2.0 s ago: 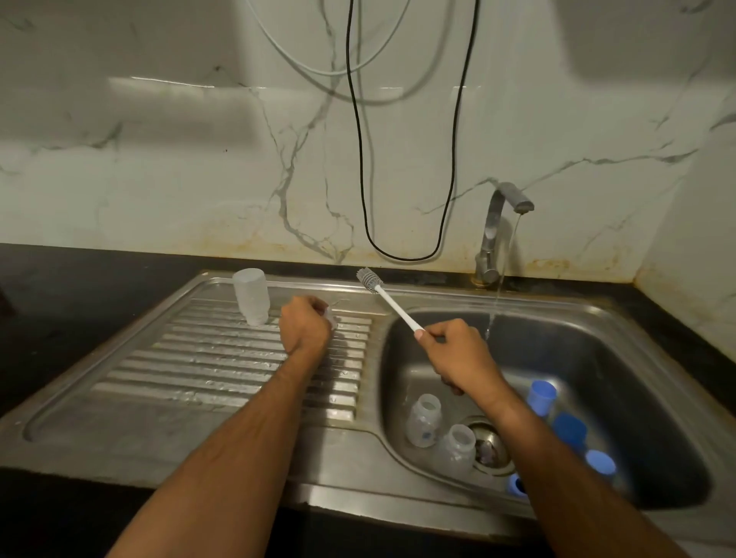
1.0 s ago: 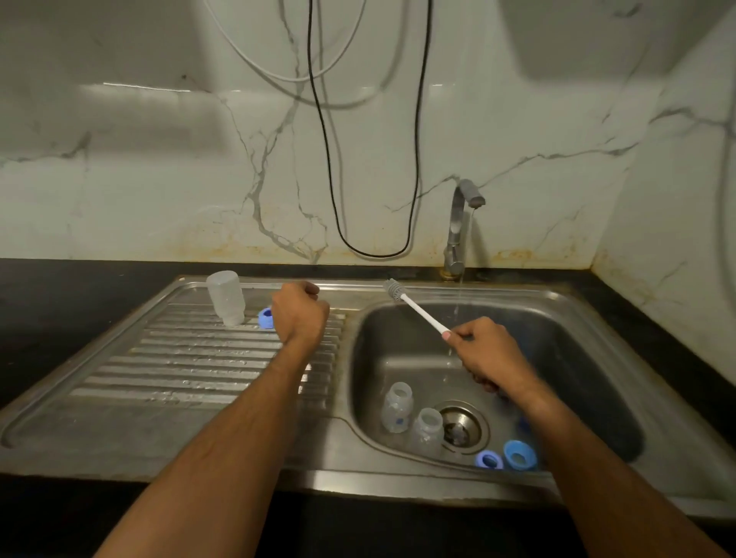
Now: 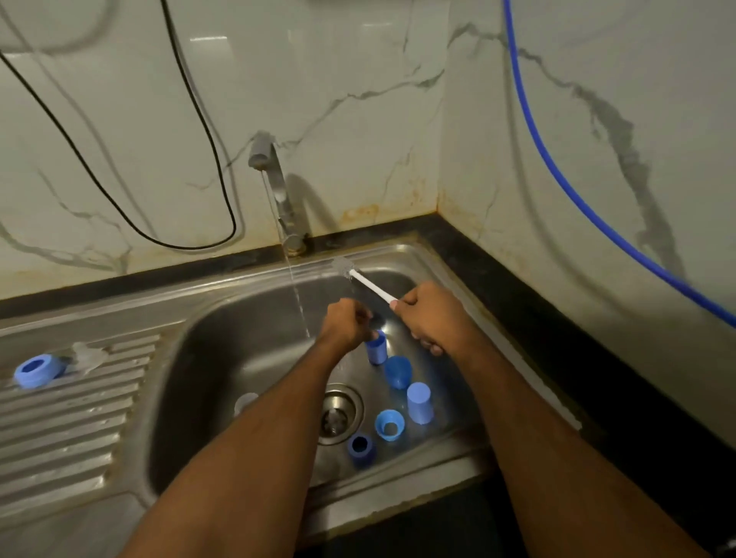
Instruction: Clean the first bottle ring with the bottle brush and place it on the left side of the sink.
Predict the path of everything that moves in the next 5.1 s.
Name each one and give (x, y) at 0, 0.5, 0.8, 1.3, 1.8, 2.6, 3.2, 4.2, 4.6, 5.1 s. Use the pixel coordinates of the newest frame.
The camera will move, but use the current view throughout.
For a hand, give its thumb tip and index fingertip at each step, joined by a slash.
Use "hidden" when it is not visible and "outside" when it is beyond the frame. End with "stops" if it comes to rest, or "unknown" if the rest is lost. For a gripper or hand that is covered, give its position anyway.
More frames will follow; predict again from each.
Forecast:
white bottle brush with grey bristles: (375, 289) (379, 291) (378, 290) (375, 289) (354, 298) (336, 304) (298, 310) (295, 312) (291, 321) (290, 313)
light blue bottle cap: (377, 349) (379, 340) (376, 345) (363, 337) (306, 313) (261, 323) (254, 304) (247, 301) (243, 301) (241, 292)
dark blue translucent bottle cap: (398, 372) (388, 372) (365, 382) (343, 403) stops
left hand: (377, 340)/(369, 323) (381, 357)/(379, 330) (376, 353)/(374, 330) (366, 344)/(359, 326) (300, 305)/(293, 307) (260, 302)/(256, 315) (253, 294)/(256, 295) (241, 284)/(245, 289) (233, 285)/(240, 289) (232, 277)/(236, 277)
right hand: (396, 298)/(401, 314) (399, 301)/(407, 314) (398, 302)/(407, 315) (395, 301)/(404, 315) (377, 307)/(390, 331) (366, 314)/(373, 334) (330, 314)/(332, 315) (330, 320)/(323, 313) (325, 328)/(316, 323) (324, 319)/(316, 313)

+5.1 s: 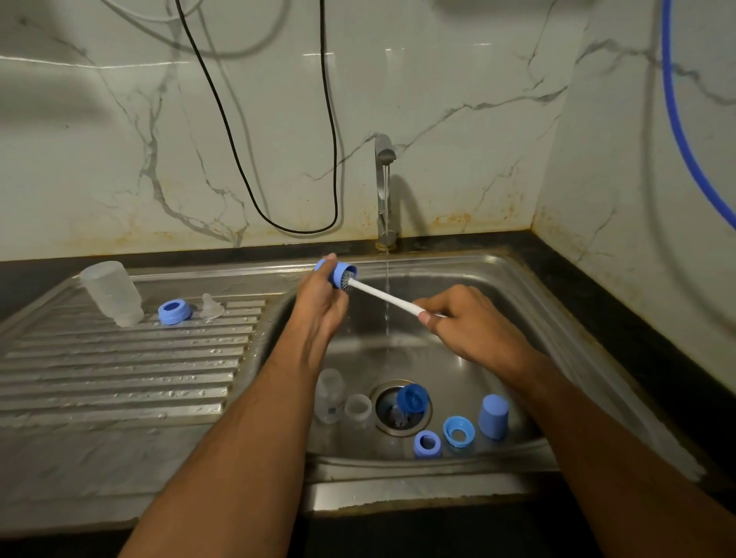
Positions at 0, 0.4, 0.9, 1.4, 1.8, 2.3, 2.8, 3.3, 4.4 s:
left hand: (336, 258)/(336, 260) (337, 264)/(340, 267) (343, 265)/(343, 270) (337, 264)/(343, 269) (344, 272)/(350, 274) (345, 269)/(344, 272) (338, 266)/(337, 270) (348, 268)/(346, 271) (338, 264)/(346, 269)
right hand: (420, 309)/(411, 303) (421, 313)/(413, 305) (418, 313)/(410, 301) (433, 313)/(419, 305) (421, 316)/(413, 308) (422, 318)/(408, 312) (435, 314)/(418, 302) (436, 313)/(421, 302) (417, 308)/(406, 298)

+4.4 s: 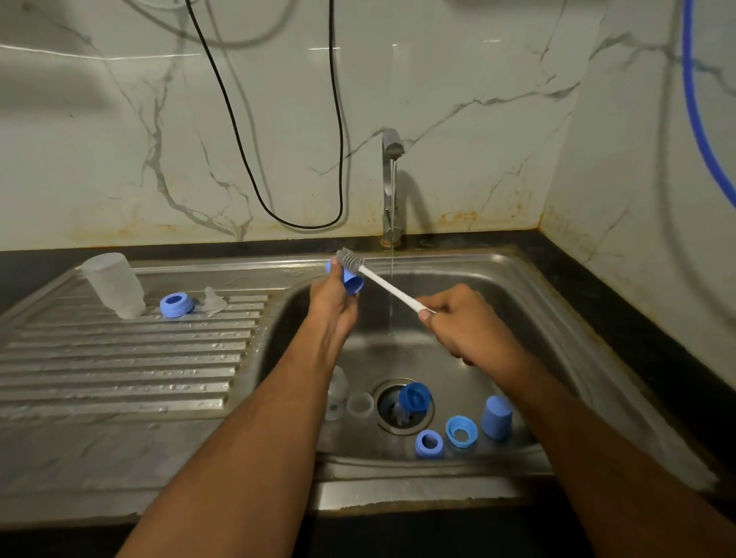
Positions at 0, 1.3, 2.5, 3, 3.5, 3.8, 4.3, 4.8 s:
white bottle brush with grey bristles: (391, 289) (382, 304) (389, 291) (393, 288) (389, 288) (392, 293) (397, 285) (404, 285)
light blue bottle cap: (348, 278) (333, 283) (357, 283) (352, 275) (354, 278) (348, 276) (353, 267) (364, 284)
left hand: (343, 260)/(350, 265) (323, 266)/(335, 277) (349, 265)/(355, 274) (342, 260)/(353, 268) (350, 263)/(354, 275) (338, 263)/(343, 272) (346, 259)/(354, 264) (364, 285)/(358, 271)
right hand: (423, 306)/(411, 296) (410, 323)/(401, 316) (413, 313)/(404, 309) (418, 312)/(407, 309) (408, 311)/(400, 312) (418, 314)/(409, 309) (418, 306)/(409, 304) (433, 301)/(424, 299)

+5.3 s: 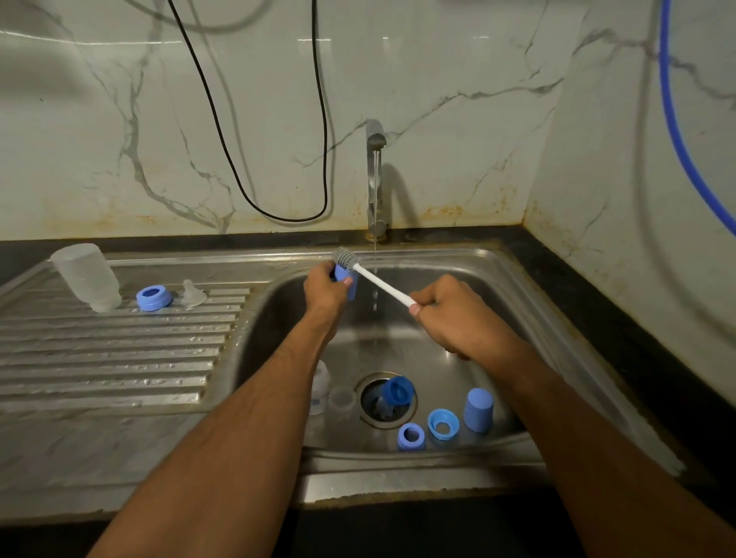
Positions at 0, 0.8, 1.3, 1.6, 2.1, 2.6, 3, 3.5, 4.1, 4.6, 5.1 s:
white bottle brush with grey bristles: (383, 284) (437, 273) (433, 272) (433, 274) (431, 274) (430, 275) (431, 275) (430, 274) (430, 276) (424, 282) (377, 294)
light blue bottle cap: (346, 280) (375, 285) (377, 281) (379, 283) (373, 285) (375, 290) (377, 292) (370, 275) (371, 275) (369, 278) (313, 271)
left hand: (348, 279)/(341, 265) (376, 288)/(365, 271) (380, 281)/(365, 263) (379, 282)/(363, 278) (367, 280)/(377, 292) (373, 281)/(382, 293) (384, 300)/(368, 284) (381, 291)/(364, 275) (382, 288)/(365, 273) (375, 286)/(361, 271) (325, 270)/(304, 257)
right hand: (414, 301)/(407, 300) (468, 288)/(459, 298) (459, 290)/(452, 297) (459, 293)/(453, 302) (458, 292)/(452, 297) (457, 293)/(451, 295) (458, 293)/(449, 300) (456, 292)/(449, 298) (456, 293)/(449, 299) (452, 301)/(448, 303) (402, 309)/(401, 316)

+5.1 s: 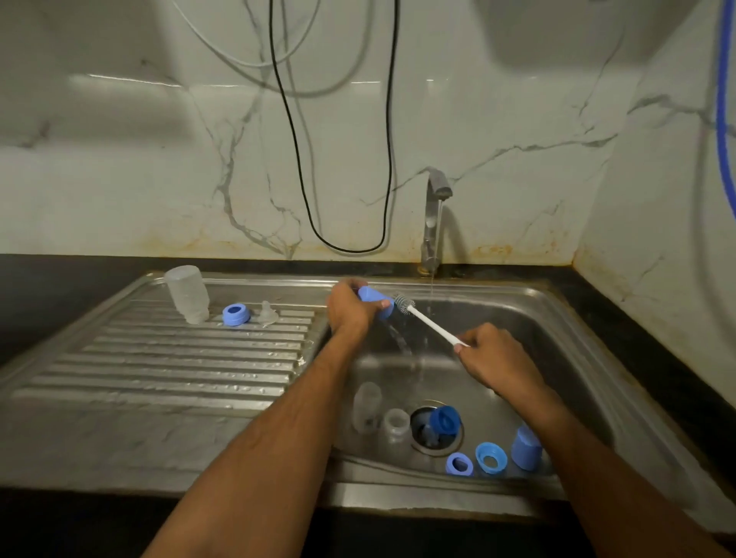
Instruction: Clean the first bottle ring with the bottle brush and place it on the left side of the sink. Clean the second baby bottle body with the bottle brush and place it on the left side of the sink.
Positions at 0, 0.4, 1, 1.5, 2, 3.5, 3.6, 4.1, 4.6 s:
white bottle brush with grey bristles: (435, 327) (368, 308) (368, 308) (371, 309) (383, 309) (463, 347) (463, 345) (487, 310) (490, 312)
light blue bottle cap: (376, 301) (302, 295) (299, 305) stops
clear baby bottle body with blue print: (367, 408) (367, 408) (367, 408) (367, 408) (367, 408) (367, 412) (367, 410) (425, 337) (425, 325)
left hand: (386, 301)/(367, 288) (311, 302)/(295, 274) (302, 309)/(295, 284) (298, 310)/(288, 283) (295, 298)/(283, 273) (373, 415)/(378, 386) (372, 414)/(376, 386) (423, 329)/(415, 316) (428, 318)/(415, 306)
right hand: (458, 342)/(456, 348) (389, 327)/(383, 323) (390, 325)/(385, 321) (393, 325)/(386, 322) (405, 328)/(399, 322) (492, 363)/(485, 368) (493, 363)/(487, 368) (518, 330)/(513, 340) (517, 331)/(510, 337)

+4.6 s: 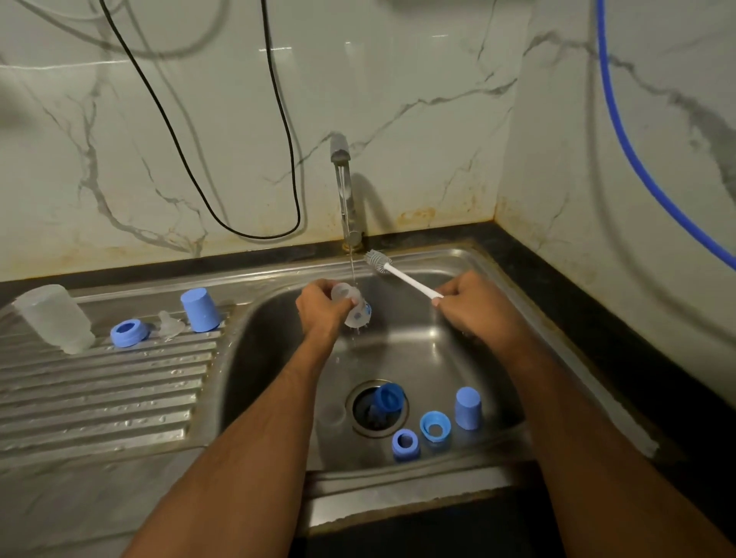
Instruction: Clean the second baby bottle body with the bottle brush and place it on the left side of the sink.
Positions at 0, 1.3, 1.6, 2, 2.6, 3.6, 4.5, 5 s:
white bottle brush with grey bristles: (412, 282) (386, 309) (378, 311) (367, 315) (361, 306) (354, 295) stops
clear baby bottle body with blue print: (352, 306) (307, 295) (311, 295) (291, 293) (285, 283) (303, 272) stops
left hand: (354, 298)/(339, 287) (310, 279)/(308, 288) (313, 286)/(306, 282) (295, 271)/(284, 284) (290, 265)/(285, 275) (308, 256)/(309, 262) (313, 258)/(304, 266) (309, 257)/(300, 264)
right hand: (440, 297)/(435, 304) (424, 316)/(416, 315) (408, 321)/(403, 319) (410, 342)/(404, 330) (399, 324)/(402, 318) (382, 310)/(389, 321) (393, 309)/(398, 314) (388, 313)/(395, 330)

